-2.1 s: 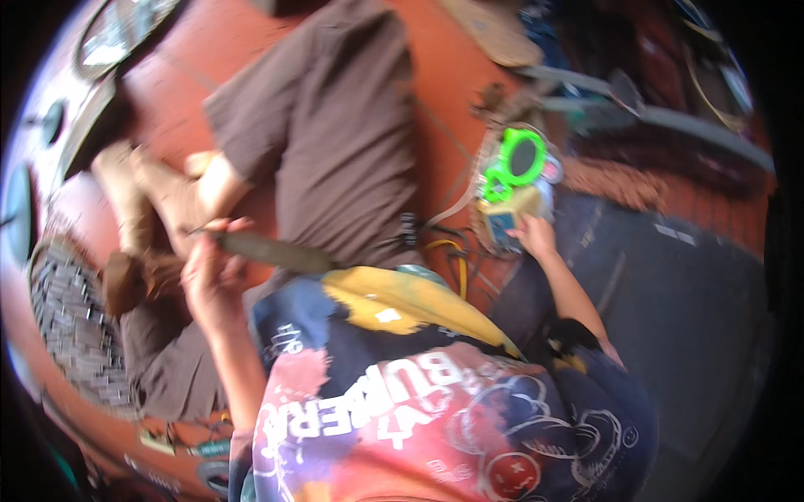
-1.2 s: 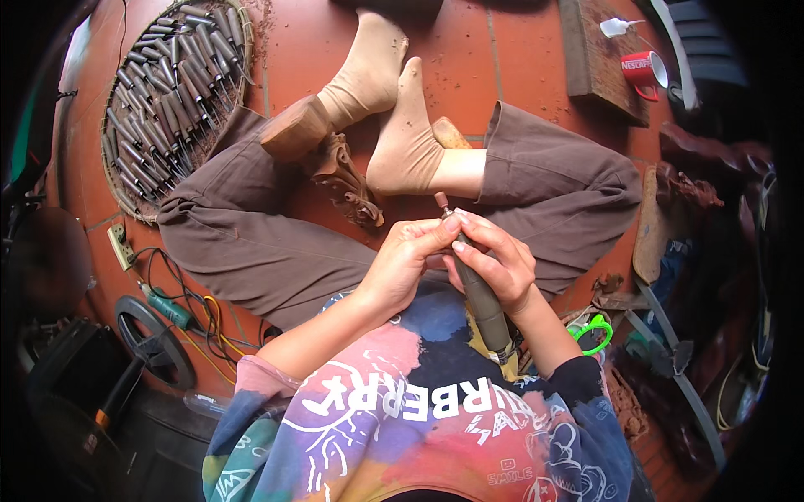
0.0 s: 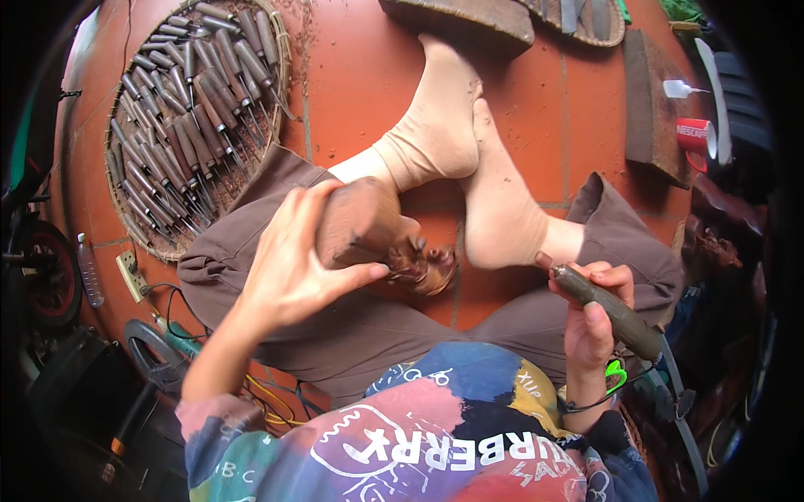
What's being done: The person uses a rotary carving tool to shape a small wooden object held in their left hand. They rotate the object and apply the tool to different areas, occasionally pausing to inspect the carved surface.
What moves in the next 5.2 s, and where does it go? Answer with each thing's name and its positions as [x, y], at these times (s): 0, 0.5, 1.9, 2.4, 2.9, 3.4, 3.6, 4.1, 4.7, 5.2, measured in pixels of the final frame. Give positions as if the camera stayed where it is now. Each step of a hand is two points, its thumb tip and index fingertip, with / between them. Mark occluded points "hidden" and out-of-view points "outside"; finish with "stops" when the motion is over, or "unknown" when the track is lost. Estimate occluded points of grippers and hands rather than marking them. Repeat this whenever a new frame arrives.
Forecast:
dark olive rotary carving tool: [605, 309] [512, 296] [483, 380] [469, 374] [471, 376] [507, 347] [491, 302] [470, 287] [421, 239] [416, 230]
carved wooden figurine with round base: [379, 238] [371, 290] [399, 317] [390, 315] [388, 317] [392, 313] [358, 287] [343, 271] stops
left hand: [369, 267]/[333, 188] [365, 339]/[307, 270] [403, 381]/[375, 375] [402, 368]/[354, 350] [406, 369]/[356, 346] [384, 366]/[382, 345] [325, 325]/[339, 301] [342, 297]/[322, 263] stops
right hand: [590, 311]/[593, 274] [472, 327]/[484, 280] [435, 378]/[443, 356] [426, 359]/[429, 347] [426, 354]/[431, 343] [451, 356]/[460, 328] [446, 319]/[452, 285] [418, 291]/[436, 268] [376, 268]/[389, 248] [371, 270]/[383, 249]

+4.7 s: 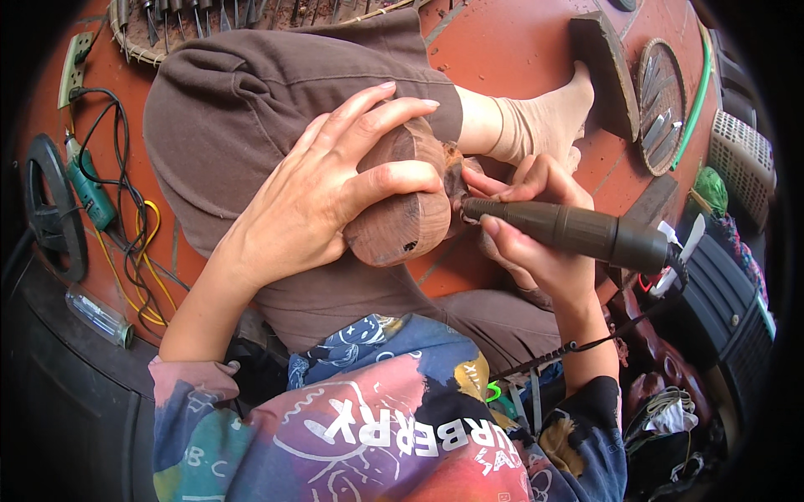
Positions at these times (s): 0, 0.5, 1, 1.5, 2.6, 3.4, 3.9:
dark olive rotary carving tool: [565, 227] [572, 220] [562, 198] [561, 161] [538, 143] [544, 134] [618, 205]
left hand: [381, 220]/[429, 178] [380, 221]/[429, 180] [375, 220]/[423, 178] [385, 213]/[428, 167] [394, 216]/[447, 174] unknown
right hand: [484, 218]/[512, 208] [482, 217]/[510, 206] [472, 208]/[498, 190] [474, 196]/[493, 179] [469, 198]/[484, 180] [469, 193]/[487, 169] [586, 199]/[573, 172]

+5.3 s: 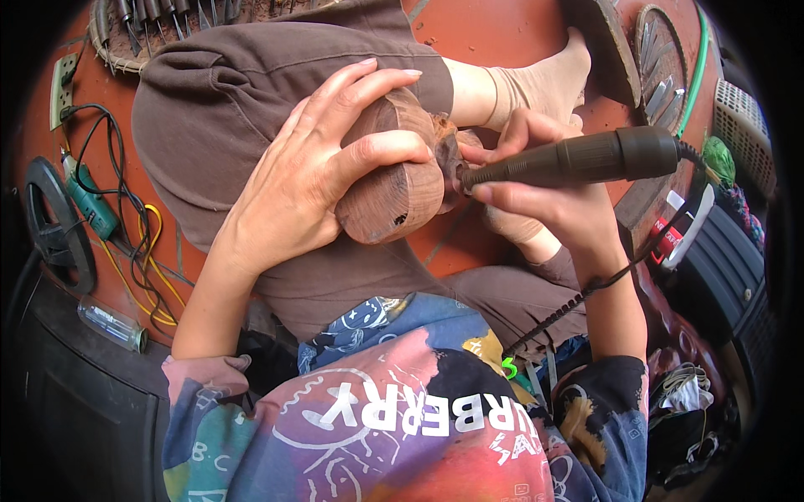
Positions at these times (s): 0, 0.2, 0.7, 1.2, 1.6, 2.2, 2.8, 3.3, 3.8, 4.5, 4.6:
dark olive rotary carving tool: [572, 161] [570, 156] [572, 168] [566, 163] [573, 180] [571, 183] [572, 178] [573, 185] [578, 164] [568, 144] [568, 146]
right hand: [480, 189]/[503, 165] [476, 189]/[503, 169] [474, 198]/[502, 178] [478, 187]/[509, 174] [485, 194]/[508, 185] [482, 196]/[508, 188] [482, 191]/[508, 183] [482, 197]/[508, 189] [479, 194]/[504, 177] [476, 194]/[497, 169] [482, 201]/[503, 175]

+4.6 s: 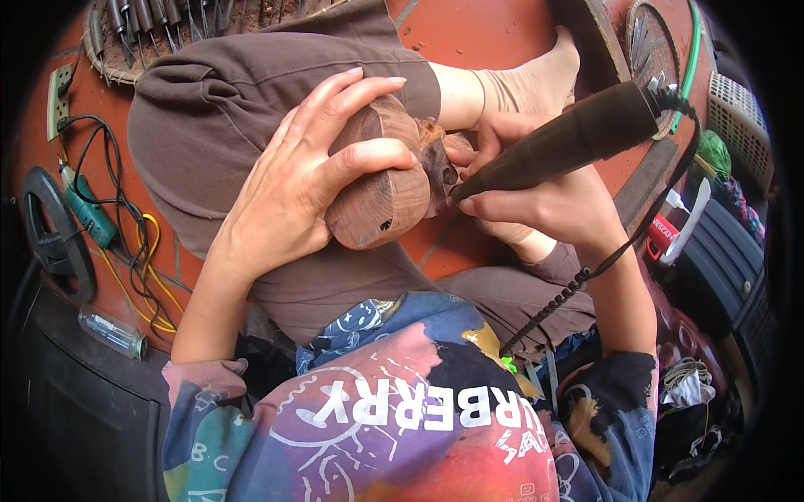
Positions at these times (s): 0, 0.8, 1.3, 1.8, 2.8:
dark olive rotary carving tool: [555, 146] [555, 168] [522, 283] [514, 275] [515, 277]
carved wooden figurine with round base: [387, 171] [396, 177] [404, 192] stops
left hand: [370, 204]/[407, 151] [365, 210]/[411, 150] [363, 232]/[395, 197] [373, 239]/[398, 196] [371, 236]/[392, 191]
right hand: [470, 203]/[491, 177] [473, 192]/[494, 171] [444, 252]/[474, 247] [445, 233]/[477, 224] [441, 232]/[474, 224]

